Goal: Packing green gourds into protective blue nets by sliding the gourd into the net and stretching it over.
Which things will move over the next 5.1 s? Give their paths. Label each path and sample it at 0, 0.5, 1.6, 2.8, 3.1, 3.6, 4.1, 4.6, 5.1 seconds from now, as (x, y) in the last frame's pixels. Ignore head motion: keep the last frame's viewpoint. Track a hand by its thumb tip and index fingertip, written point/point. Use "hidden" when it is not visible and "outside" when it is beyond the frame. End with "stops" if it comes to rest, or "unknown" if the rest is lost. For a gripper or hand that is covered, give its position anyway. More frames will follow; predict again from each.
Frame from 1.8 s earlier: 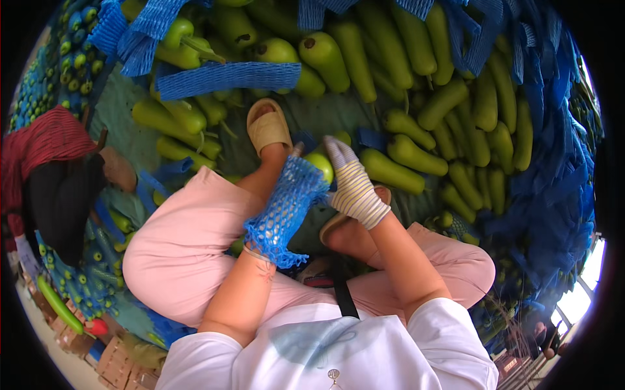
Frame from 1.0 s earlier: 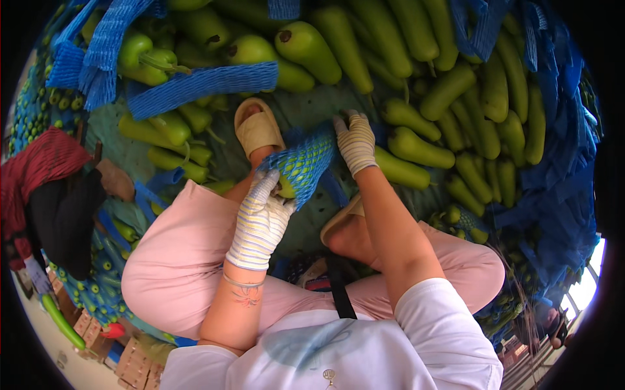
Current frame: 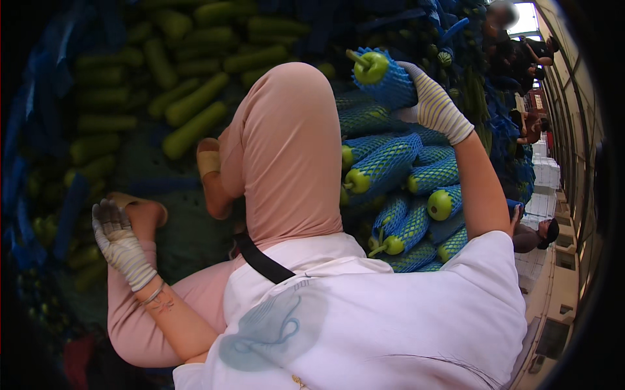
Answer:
green gourd: (381, 76) (371, 125) stops
blue foam net sleeve: (389, 81) (376, 125) stops
green gourd: (193, 130) (193, 130) (193, 130) (193, 130) (193, 130) (193, 130) (203, 125) (158, 181) (150, 190)
blue foam net sleeve: (161, 185) (161, 185) (136, 183) (158, 188) (147, 202) (158, 221) (181, 225) (172, 244) (167, 194)
left hand: (95, 223)/(96, 205) (110, 223)/(112, 208) (153, 194)/(152, 191) (166, 198)/(167, 192) (160, 203)/(158, 186) (157, 212)/(162, 196) (163, 204)/(170, 192) (167, 211)/(163, 202) (167, 205)/(165, 197)
right hand: (397, 112)/(390, 70) (354, 73)/(338, 56) (142, 190)/(141, 178) (152, 220)/(152, 223) (154, 239)/(153, 244) (165, 262)/(165, 264) (196, 152)/(173, 138) (166, 220)/(150, 210) (162, 150)/(168, 152)

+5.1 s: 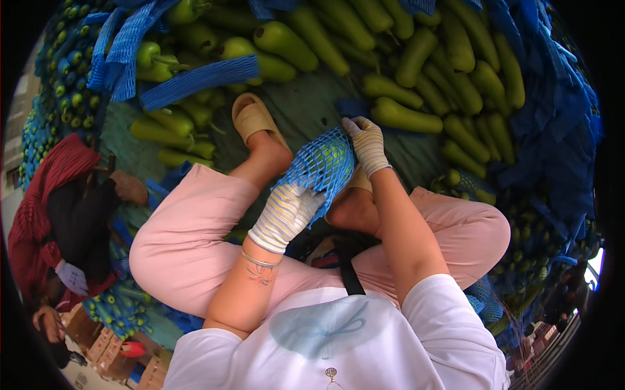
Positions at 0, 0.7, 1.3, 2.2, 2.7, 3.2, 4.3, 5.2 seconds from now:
green gourd: (322, 164) (347, 180) (523, 281) (424, 323) (425, 321) (456, 306) hidden hidden
blue foam net sleeve: (318, 168) (342, 182) (518, 291) (427, 326) (428, 324) (459, 308) hidden hidden
left hand: (323, 193)/(326, 181) (317, 208)/(323, 213) (201, 134)/(231, 124) (243, 132)/(279, 129) (201, 185)/(238, 177) (53, 255)/(72, 181) outside/(303, 30) (315, 185)/(341, 152)
right hand: (344, 121)/(344, 126) (352, 152)/(320, 162) (502, 316)/(536, 285) (421, 336)/(436, 311) (424, 330)/(440, 311) (406, 220)/(393, 217) (359, 131)/(374, 154) (427, 214)/(446, 193)

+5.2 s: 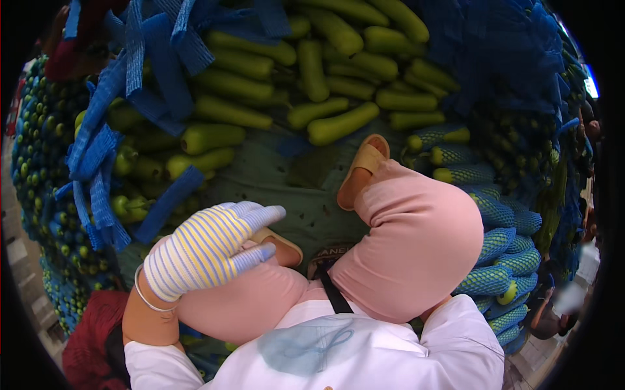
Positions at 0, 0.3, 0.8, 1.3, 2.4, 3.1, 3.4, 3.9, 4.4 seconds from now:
left hand: (267, 253)/(275, 215) (235, 195)/(250, 171) (234, 193)/(249, 156) (319, 221)/(314, 213) (312, 251)/(292, 252) (267, 192)/(259, 146) (288, 139)/(274, 122) (284, 39)/(265, 51) (280, 38)/(262, 28)
right hand: (385, 207)/(394, 176) (375, 152)/(378, 133) (435, 161)/(433, 143) (440, 186)/(434, 172) (455, 193)/(447, 186) (481, 128)/(471, 111) (357, 64)/(326, 34) (284, 29)/(288, 22) (308, 24)/(300, 14)

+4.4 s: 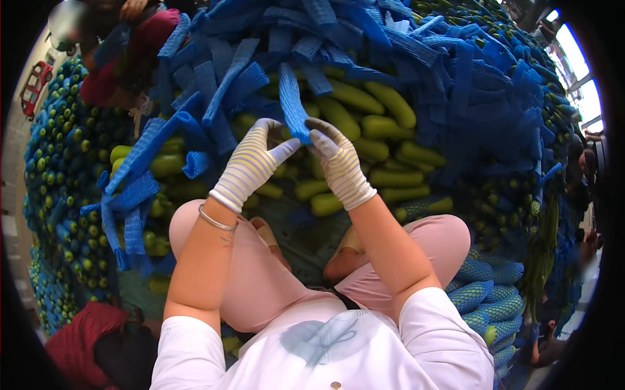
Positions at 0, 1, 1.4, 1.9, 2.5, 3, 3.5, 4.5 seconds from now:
green gourd: (332, 203) (332, 203) (332, 203) (332, 203) (332, 203) (332, 203) (341, 208) (330, 173)
blue foam net sleeve: (293, 105) (315, 182) (317, 185) (339, 193) (281, 175) (237, 206) (267, 234) (275, 229)
left hand: (292, 144)/(279, 131) (296, 185)/(298, 189) (336, 220)/(349, 206) (306, 181)/(315, 175) (301, 183)/(309, 162) (293, 181)/(294, 158) (308, 233)/(309, 191) (318, 195)/(316, 181)
right hand: (312, 134)/(307, 121) (330, 193)/(327, 179) (329, 186)/(326, 182) (318, 199)/(316, 192) (261, 232)/(261, 222) (296, 208)/(290, 212) (330, 202)/(332, 218) (317, 219)/(320, 214)

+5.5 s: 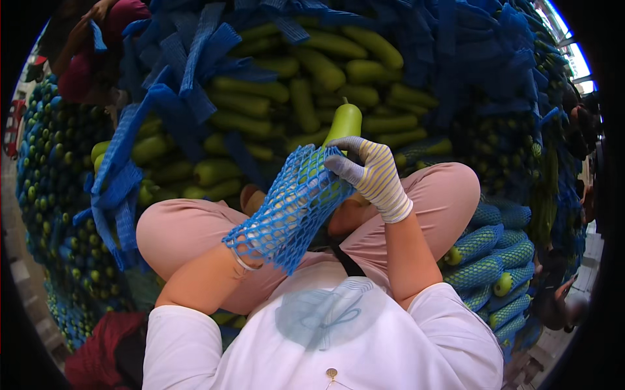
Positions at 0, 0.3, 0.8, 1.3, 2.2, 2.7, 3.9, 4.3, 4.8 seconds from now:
green gourd: (335, 141) (331, 156) (346, 172) (401, 166) (514, 259) hidden hidden hidden hidden
blue foam net sleeve: (291, 207) (307, 197) (340, 167) (395, 168) (514, 259) hidden hidden hidden hidden
blue foam net sleeve: hidden hidden hidden hidden hidden hidden (322, 132) (338, 130) (313, 138)
left hand: (316, 195)/(325, 168) (331, 213)/(341, 183) (337, 189)/(339, 170) (323, 248)/(341, 203) (334, 132)/(345, 121) (330, 142)/(332, 122) (286, 119)/(296, 112) (326, 161)/(329, 150) (316, 145)/(323, 129)
right hand: (335, 151)/(333, 147) (338, 131)/(340, 129) (370, 109)/(372, 110) (446, 169)/(400, 151) (534, 260)/(545, 259) (347, 67)/(348, 38) (350, 135)/(349, 124) (343, 141)/(341, 139) (337, 151)/(335, 140)

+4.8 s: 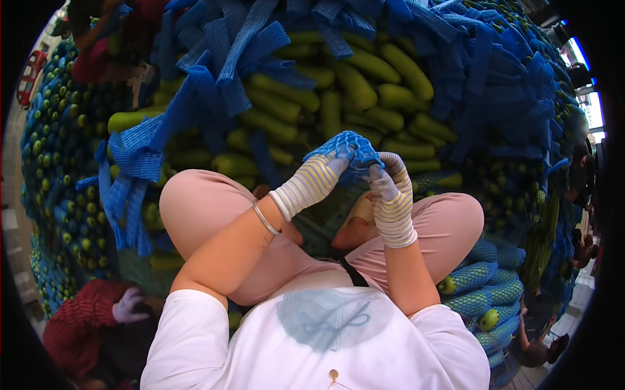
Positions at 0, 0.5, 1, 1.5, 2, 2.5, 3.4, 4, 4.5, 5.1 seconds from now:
green gourd: (406, 70) (406, 70) (406, 70) (402, 71) (399, 111) (371, 138) (388, 162) (471, 217) (477, 328) hidden
blue foam net sleeve: (346, 153) (336, 156) (306, 152) (321, 160) (337, 153) (322, 180) (368, 161) (466, 218) (470, 327) hidden
left hand: (346, 161)/(355, 147) (351, 174)/(365, 155) (322, 176)/(339, 159) (367, 155)/(350, 109) (378, 150)/(366, 108) (366, 185)/(364, 171) (361, 179)/(369, 158) (379, 163)/(390, 165) (424, 151)/(429, 154) (413, 160)/(414, 158)
right hand: (367, 171)/(367, 160) (313, 218)/(309, 208) (311, 227)/(302, 218) (409, 97)/(426, 87) (381, 127)/(361, 122) (378, 161)/(367, 162) (423, 135)/(419, 131) (501, 219)/(477, 183) (492, 314)/(495, 321) (507, 237)/(523, 227)

